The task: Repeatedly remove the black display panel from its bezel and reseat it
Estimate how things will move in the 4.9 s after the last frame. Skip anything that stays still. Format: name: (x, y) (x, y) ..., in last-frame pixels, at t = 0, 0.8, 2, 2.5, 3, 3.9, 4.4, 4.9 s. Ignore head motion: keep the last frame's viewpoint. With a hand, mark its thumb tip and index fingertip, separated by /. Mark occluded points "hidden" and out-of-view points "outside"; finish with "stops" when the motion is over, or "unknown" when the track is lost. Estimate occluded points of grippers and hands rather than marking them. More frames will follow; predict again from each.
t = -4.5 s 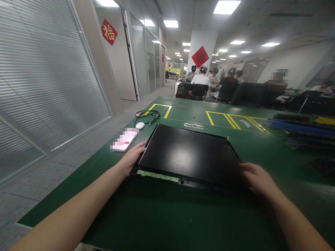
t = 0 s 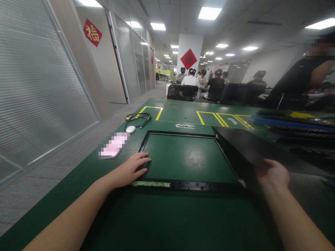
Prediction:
black display panel: (258, 149) (253, 148) (256, 149) (231, 150) (202, 151) (172, 149) (174, 149) (178, 150)
left hand: (147, 169)/(153, 161) (148, 169)/(153, 161) (148, 164)/(152, 158) (136, 143)/(147, 145) (131, 142)/(146, 144) (124, 145)/(128, 138) (129, 145)/(133, 137) (136, 148)/(140, 138)
right hand: (262, 161)/(268, 160) (255, 162)/(258, 158) (260, 158)/(266, 156) unknown

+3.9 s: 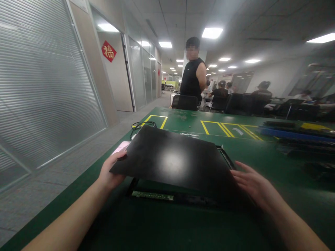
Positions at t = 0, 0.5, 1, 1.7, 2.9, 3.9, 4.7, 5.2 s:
black display panel: (176, 160) (178, 159) (182, 161) (185, 162) (185, 166) stops
left hand: (130, 153)/(134, 146) (135, 153)/(138, 146) (141, 157)/(145, 147) (147, 159)/(149, 150) (149, 160)/(150, 152) (149, 162)/(151, 152) (148, 159)/(151, 152) (148, 160)/(149, 153)
right hand: (238, 173)/(235, 162) (236, 170)/(236, 163) (238, 173)/(239, 167) (240, 173)/(239, 170) (238, 174)/(238, 174) (239, 176)/(237, 174) stops

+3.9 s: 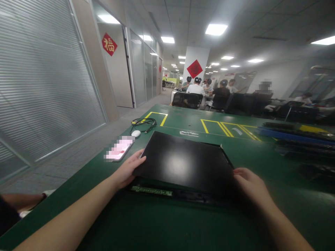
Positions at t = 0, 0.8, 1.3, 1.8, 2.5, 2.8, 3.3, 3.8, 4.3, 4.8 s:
left hand: (149, 159)/(151, 149) (148, 155)/(151, 149) (148, 156)/(149, 150) (149, 156)/(150, 149) (148, 158)/(148, 153) (149, 160)/(149, 155) (148, 163)/(149, 158) (148, 163)/(149, 160) stops

